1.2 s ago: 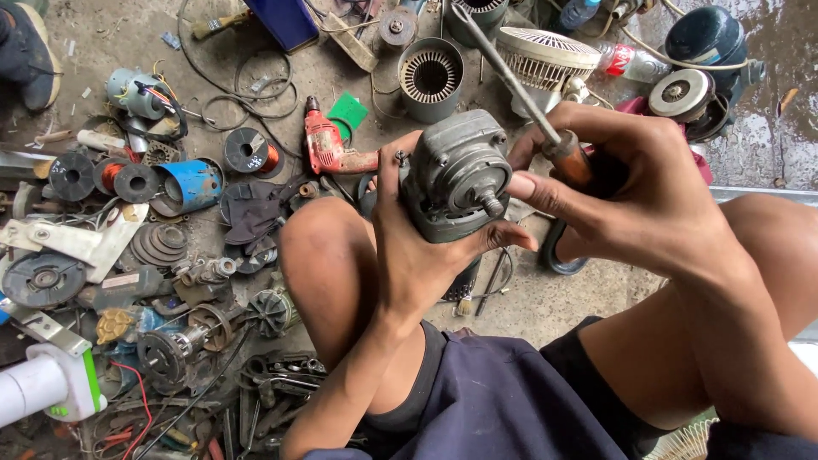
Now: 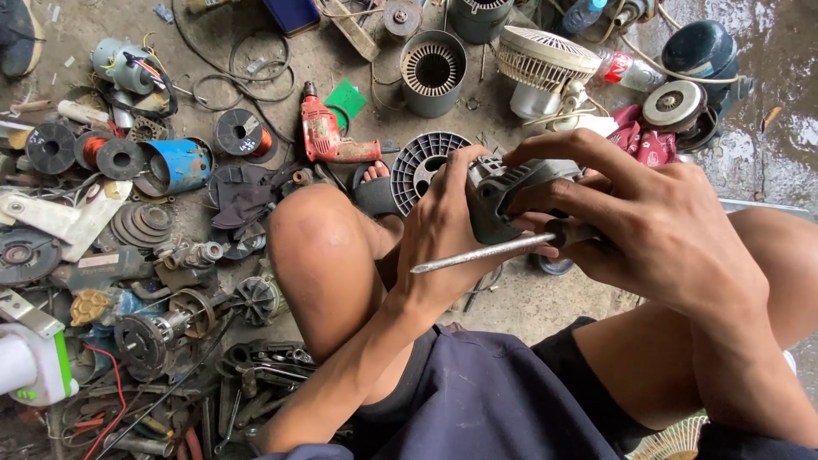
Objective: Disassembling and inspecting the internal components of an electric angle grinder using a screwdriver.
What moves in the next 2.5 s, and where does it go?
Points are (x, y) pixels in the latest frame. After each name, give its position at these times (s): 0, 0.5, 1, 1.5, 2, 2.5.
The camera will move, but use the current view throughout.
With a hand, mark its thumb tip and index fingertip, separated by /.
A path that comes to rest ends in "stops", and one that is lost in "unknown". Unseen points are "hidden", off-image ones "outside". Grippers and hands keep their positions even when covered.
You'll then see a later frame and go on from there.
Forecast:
teal and black angle grinder: (498, 211) (496, 211) (512, 232) (508, 228) (479, 225) (443, 170)
screwdriver with orange and dark handle: (518, 244) (517, 251) (517, 176) (510, 174) (696, 44) (736, 42)
left hand: (553, 250)/(482, 151) (542, 239)/(479, 149) (537, 254)/(495, 174) (542, 251)/(486, 180) (491, 181)/(485, 153) (394, 123)/(463, 126)
right hand: (552, 232)/(530, 207) (561, 230)/(528, 201) (529, 196)/(535, 173) (530, 183)/(528, 180) (641, 98)/outside (788, 53)/outside

